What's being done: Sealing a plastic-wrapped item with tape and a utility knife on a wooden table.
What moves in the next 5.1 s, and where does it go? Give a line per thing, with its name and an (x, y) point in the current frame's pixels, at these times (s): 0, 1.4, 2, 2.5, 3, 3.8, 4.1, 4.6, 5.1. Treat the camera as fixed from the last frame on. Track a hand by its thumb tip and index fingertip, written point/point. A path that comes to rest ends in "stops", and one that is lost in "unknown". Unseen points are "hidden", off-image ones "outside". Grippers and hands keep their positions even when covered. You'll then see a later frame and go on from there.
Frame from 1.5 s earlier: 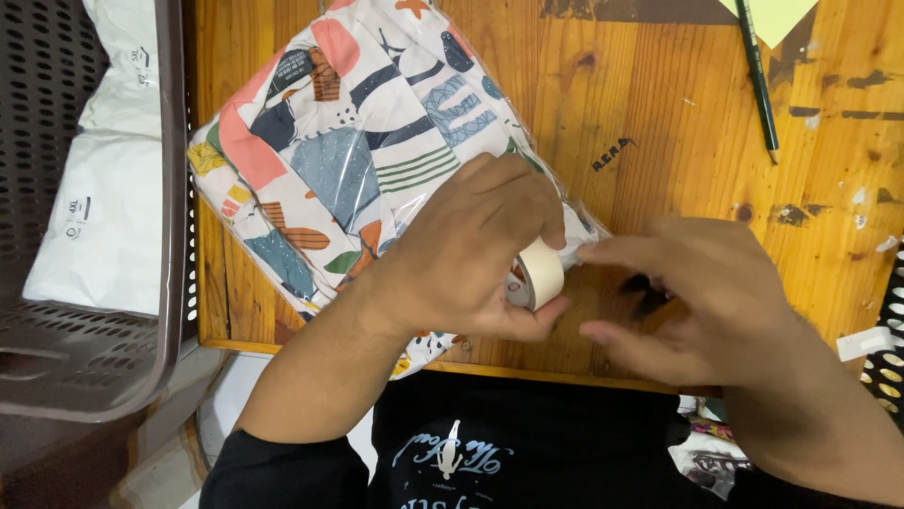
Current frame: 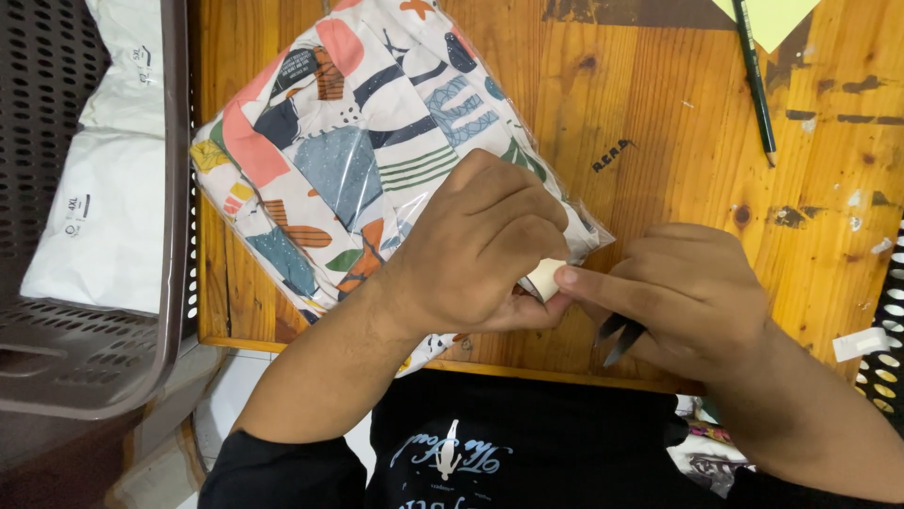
roll of cream masking tape: (542, 279) (541, 280) (547, 281) (543, 270) (544, 272) (543, 270) (541, 265) (542, 260) (542, 257)
small black snips: (620, 334) (627, 333) (640, 294) (621, 287) (614, 284) (570, 280) (609, 257) (599, 258) (596, 265)
left hand: (579, 267)/(556, 257) (582, 269)/(556, 257) (577, 308)/(567, 253) (557, 317)/(562, 237) (555, 312)/(563, 237) (550, 307)/(556, 234) (557, 312)/(552, 226) (558, 299)/(548, 224) (564, 294)/(545, 224)
right hand: (568, 284)/(564, 271) (576, 284)/(569, 268) (568, 295)/(580, 273) (566, 281)/(574, 262) (568, 273)/(570, 265) (548, 272)/(580, 257) (587, 269)/(577, 250) (565, 268)/(571, 252) (568, 260)/(563, 246)

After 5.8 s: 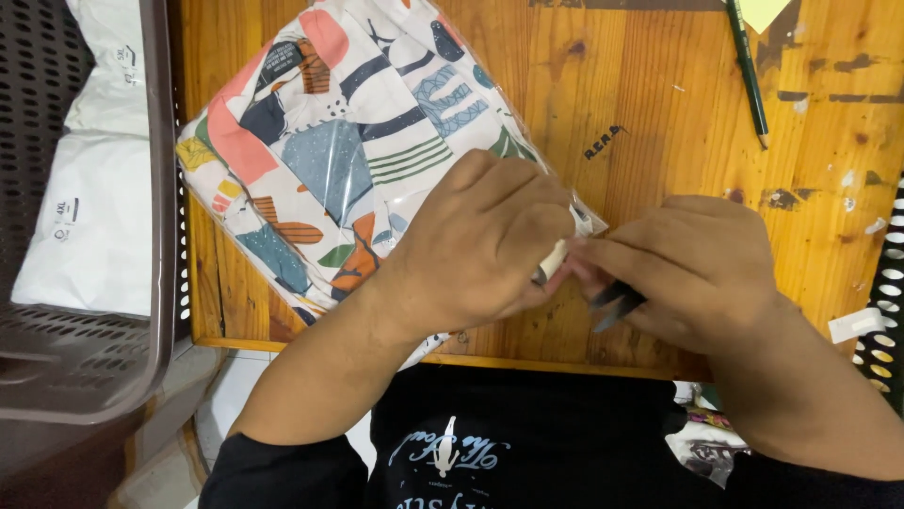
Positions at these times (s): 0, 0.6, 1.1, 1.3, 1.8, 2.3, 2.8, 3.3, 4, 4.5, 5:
roll of cream masking tape: (547, 260) (543, 265) (542, 265) (542, 266) (545, 257) (543, 249) (543, 246) (530, 238) (540, 226) (546, 204) (562, 230)
small black snips: (617, 301) (597, 300) (569, 299) (563, 302) (565, 291) (594, 286) (574, 278) (622, 243) (639, 214) (660, 204) (683, 192)
left hand: (572, 238)/(553, 235) (561, 262)/(559, 231) (555, 250)/(552, 233) (546, 259)/(559, 230) (545, 266)/(557, 224) (539, 268)/(549, 216) (545, 250)/(543, 217) (551, 265)/(537, 201) (568, 288)/(554, 192) (571, 249)/(571, 156) (585, 295)/(599, 168)
right hand: (573, 261)/(581, 250) (571, 266)/(579, 254) (570, 300)/(565, 254) (559, 284)/(574, 263) (567, 262)/(570, 253) (551, 257)/(560, 240) (552, 255)/(563, 237) (546, 278)/(576, 216) (572, 209)/(582, 213) (585, 193)/(600, 201) (613, 192)/(623, 189)

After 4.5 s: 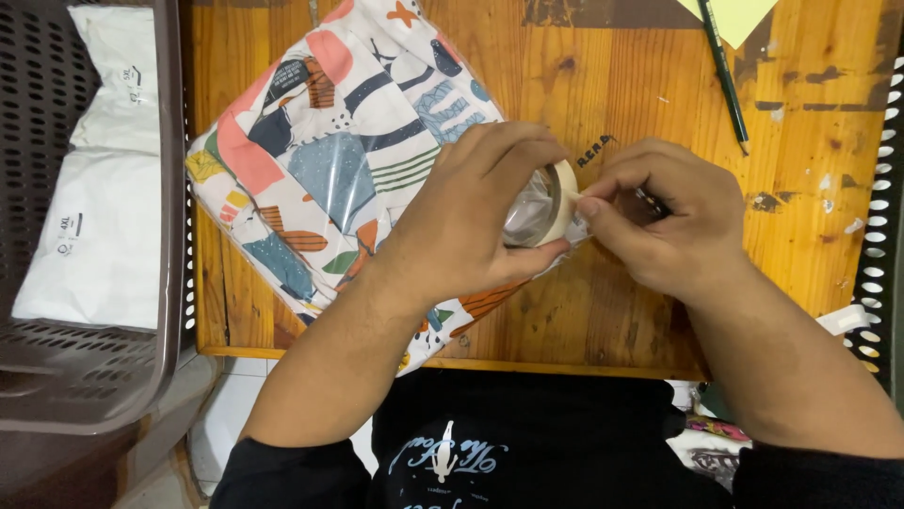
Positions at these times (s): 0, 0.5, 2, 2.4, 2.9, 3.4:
roll of cream masking tape: (542, 206) (557, 230) (562, 255) (560, 258) stops
small black snips: (648, 204) (670, 191) (676, 182) (668, 176) (672, 176) (700, 155)
left hand: (566, 248)/(564, 160) (581, 289)/(590, 170) (606, 305)/(600, 217) (603, 299)/(612, 213) (605, 296)/(628, 212) (591, 305)/(620, 198)
right hand: (579, 195)/(593, 202) (604, 193)/(614, 190) (619, 189)/(624, 193) (609, 187)/(617, 195) (615, 195)/(617, 192) (639, 156)/(633, 166)

